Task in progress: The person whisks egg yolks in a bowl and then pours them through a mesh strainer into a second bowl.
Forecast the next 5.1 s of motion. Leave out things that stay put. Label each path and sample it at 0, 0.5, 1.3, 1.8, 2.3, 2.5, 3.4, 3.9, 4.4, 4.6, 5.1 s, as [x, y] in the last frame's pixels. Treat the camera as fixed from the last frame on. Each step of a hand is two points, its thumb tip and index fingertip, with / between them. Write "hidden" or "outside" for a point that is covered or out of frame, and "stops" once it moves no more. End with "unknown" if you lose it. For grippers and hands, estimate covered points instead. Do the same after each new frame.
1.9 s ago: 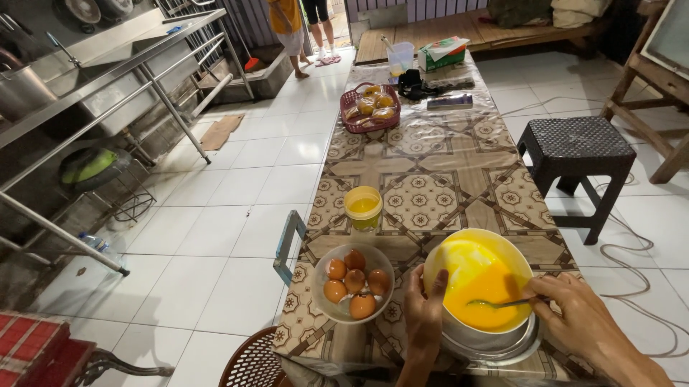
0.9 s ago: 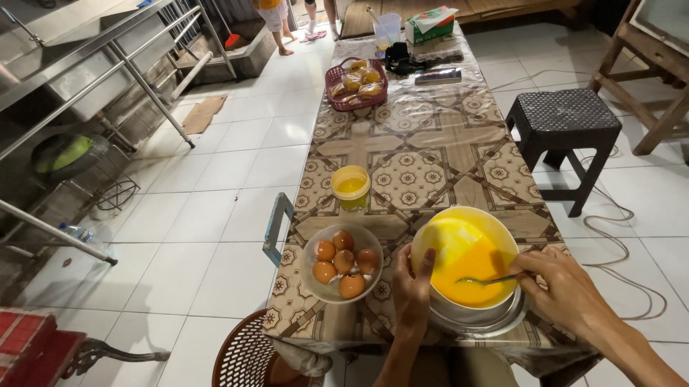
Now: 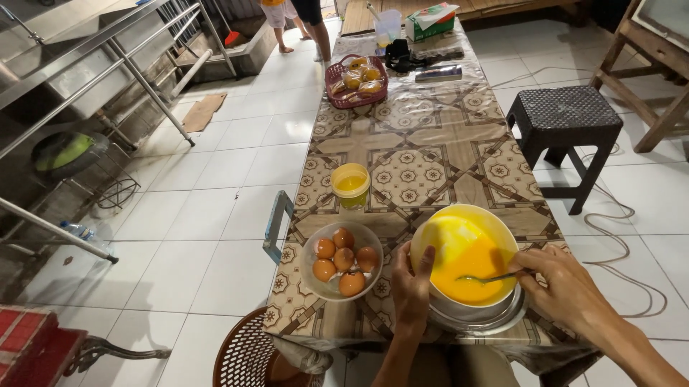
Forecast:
cream plastic bowl with black print: [465, 256] [463, 255] [457, 250] [455, 247] [452, 248] [451, 245] [460, 251] stops
metal spoon: [488, 279] [485, 279] [495, 270] [487, 229] [486, 247] [488, 261] [460, 267] [485, 261] [479, 228] [494, 255] [474, 264]
left hand: [429, 249]/[423, 240] [428, 249]/[420, 240] [424, 248]/[414, 233] [428, 244]/[410, 233] [419, 241]/[408, 233] [417, 241]/[409, 233] [419, 244]/[420, 234] [417, 243]/[411, 233] [422, 244]/[412, 232] [422, 244]/[410, 233] [422, 246]/[416, 235]
right hand: [518, 281]/[505, 268] [513, 278]/[499, 267] [512, 260]/[504, 259] [507, 246]/[492, 221] [504, 239]/[493, 236] [501, 246]/[489, 253] [493, 246]/[471, 251] [504, 251]/[488, 251] [508, 226]/[498, 218] [504, 246]/[496, 245] [502, 246]/[492, 245]

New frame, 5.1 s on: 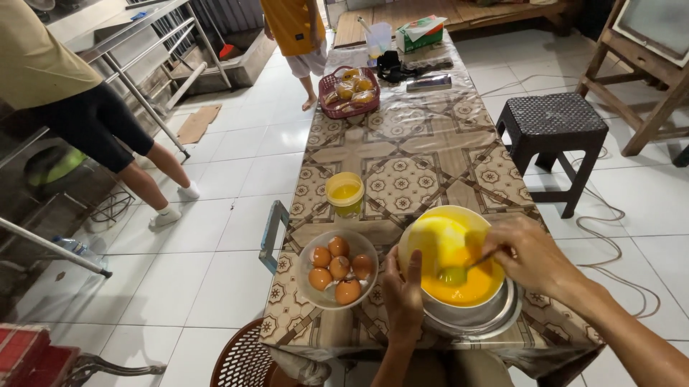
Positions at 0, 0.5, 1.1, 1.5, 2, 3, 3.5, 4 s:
metal spoon: [467, 268] [468, 263] [478, 259] [490, 242] [479, 233] [463, 243] [441, 262] [478, 251]
right hand: [493, 249]/[483, 248] [494, 255]/[481, 250] [501, 248]/[483, 250] [507, 236]/[493, 248] [504, 233]/[490, 237] [499, 239]/[490, 231] [474, 248]/[456, 244] [498, 245]/[485, 243]

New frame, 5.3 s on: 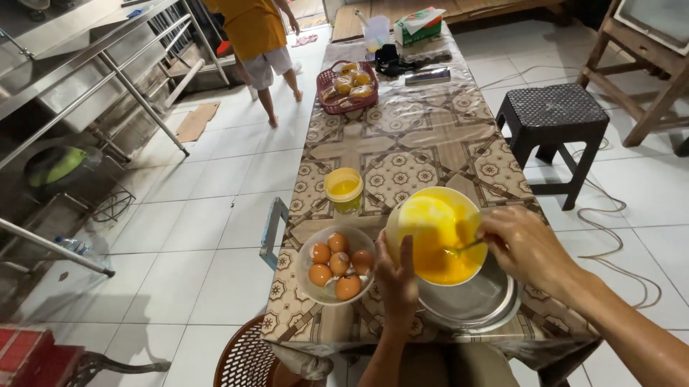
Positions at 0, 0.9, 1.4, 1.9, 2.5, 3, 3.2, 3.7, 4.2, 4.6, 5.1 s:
cream plastic bowl with black print: [437, 235] [441, 231] [438, 230] [454, 225] [464, 233] [475, 239] [471, 234] [457, 224] [455, 229] [464, 234] [464, 235]
metal spoon: [465, 247] [480, 226] [483, 217] [486, 239] hidden hidden hidden [501, 236] [508, 236] hidden hidden
left hand: [407, 236]/[390, 223] [422, 245]/[426, 243] [424, 245]/[386, 216] [449, 258]/[406, 216] [466, 271]/[419, 226] [466, 278]/[422, 229] [462, 277]/[418, 228] [460, 263]/[407, 216] [462, 266]/[414, 221] [469, 270]/[422, 225] [468, 273]/[423, 228]
right hand: [488, 237]/[470, 231] [508, 236]/[497, 218] [525, 234]/[507, 216] [503, 262]/[491, 239] [505, 264]/[507, 248] [513, 259]/[502, 243] [521, 253]/[505, 250] [514, 260]/[513, 238] [514, 251]/[515, 237] [517, 257]/[508, 253] [519, 258]/[507, 250]

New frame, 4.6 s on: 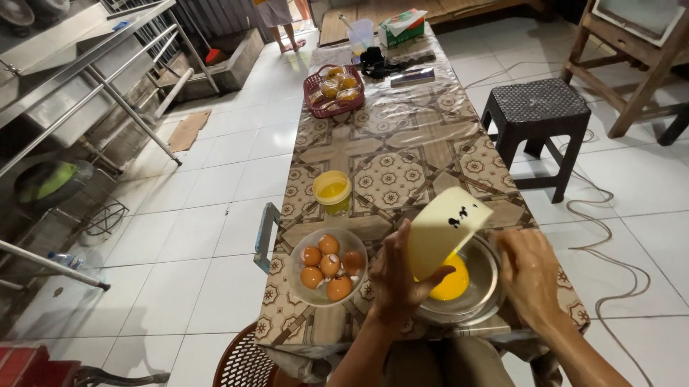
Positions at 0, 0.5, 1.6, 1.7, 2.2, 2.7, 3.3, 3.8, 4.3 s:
cream plastic bowl with black print: [447, 231] [447, 232] [457, 232] [456, 230] [451, 235] [451, 235] [452, 239] [463, 244] [450, 232]
left hand: [454, 265]/[406, 224] [453, 269]/[407, 226] [441, 242]/[416, 222] [441, 244]/[415, 223] [439, 247]/[413, 222] [430, 246]/[408, 224] [418, 256]/[410, 225] [431, 256]/[416, 236] [421, 250]/[407, 225]
right hand: [503, 251]/[494, 248] [504, 252]/[493, 245] [455, 278]/[443, 257] [459, 279]/[443, 252] [488, 217]/[474, 228] [509, 248]/[497, 260] [513, 224]/[515, 240] [497, 198]/[495, 211] [464, 260]/[460, 245]

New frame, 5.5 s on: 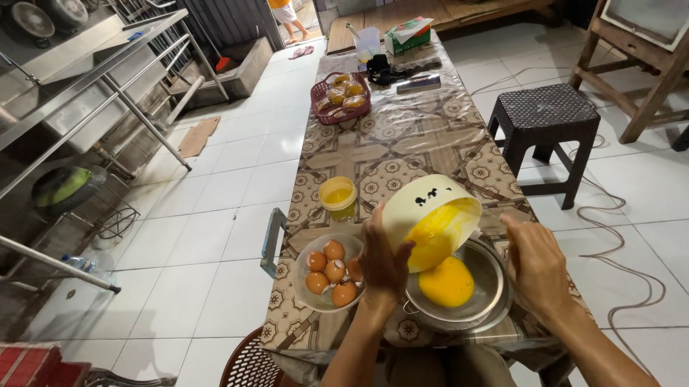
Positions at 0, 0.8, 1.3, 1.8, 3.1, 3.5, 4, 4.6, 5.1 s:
cream plastic bowl with black print: [431, 223] [432, 220] [432, 220] [446, 226] [439, 222] [445, 226] [450, 237] [451, 238] [443, 234]
metal spoon: hidden [467, 226] [472, 222] hidden [489, 212] [489, 227] [491, 236] [493, 246] hidden
left hand: [411, 245]/[380, 207] [407, 241]/[383, 200] [415, 247]/[385, 205] [439, 265]/[399, 218] [447, 248]/[401, 214] [453, 260]/[407, 220] [444, 279]/[402, 234] [452, 279]/[405, 236] [438, 274]/[397, 231]
right hand: [521, 245]/[499, 219] [500, 245]/[482, 227] [500, 245]/[483, 225] [510, 261]/[491, 239] [526, 236]/[512, 221] [519, 254]/[497, 234] [522, 274]/[504, 250] [524, 277]/[504, 252] [530, 264]/[511, 243]

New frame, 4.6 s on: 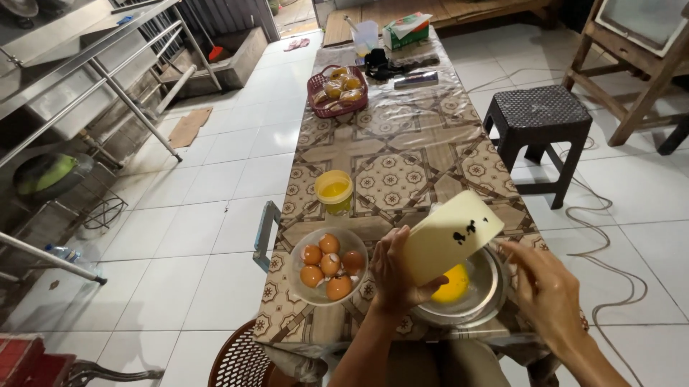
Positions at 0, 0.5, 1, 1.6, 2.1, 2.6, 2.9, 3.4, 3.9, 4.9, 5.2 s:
cream plastic bowl with black print: [450, 235] [442, 232] [451, 232] [454, 239] [437, 223] [434, 220] [444, 223] [451, 228] stops
metal spoon: [493, 244] hidden hidden [490, 258] [474, 242] [457, 227] [469, 233] [489, 244] [486, 254] [493, 255] [501, 247]
left hand: [449, 277]/[404, 233] [436, 271]/[396, 228] [444, 271]/[404, 226] [447, 278]/[405, 233] [441, 254]/[397, 220] [442, 234]/[399, 206] [440, 247]/[406, 214] [440, 263]/[407, 220] [436, 268]/[405, 221] [443, 273]/[408, 225] [441, 272]/[406, 224]
right hand: [519, 275]/[501, 251] [526, 262]/[509, 242] [512, 261]/[492, 242] [513, 287]/[495, 263] [522, 277]/[511, 252] [484, 257]/[467, 233] [500, 256]/[483, 236] [515, 264]/[496, 245] [516, 278]/[498, 257] [521, 286]/[504, 264] [534, 276]/[518, 254]

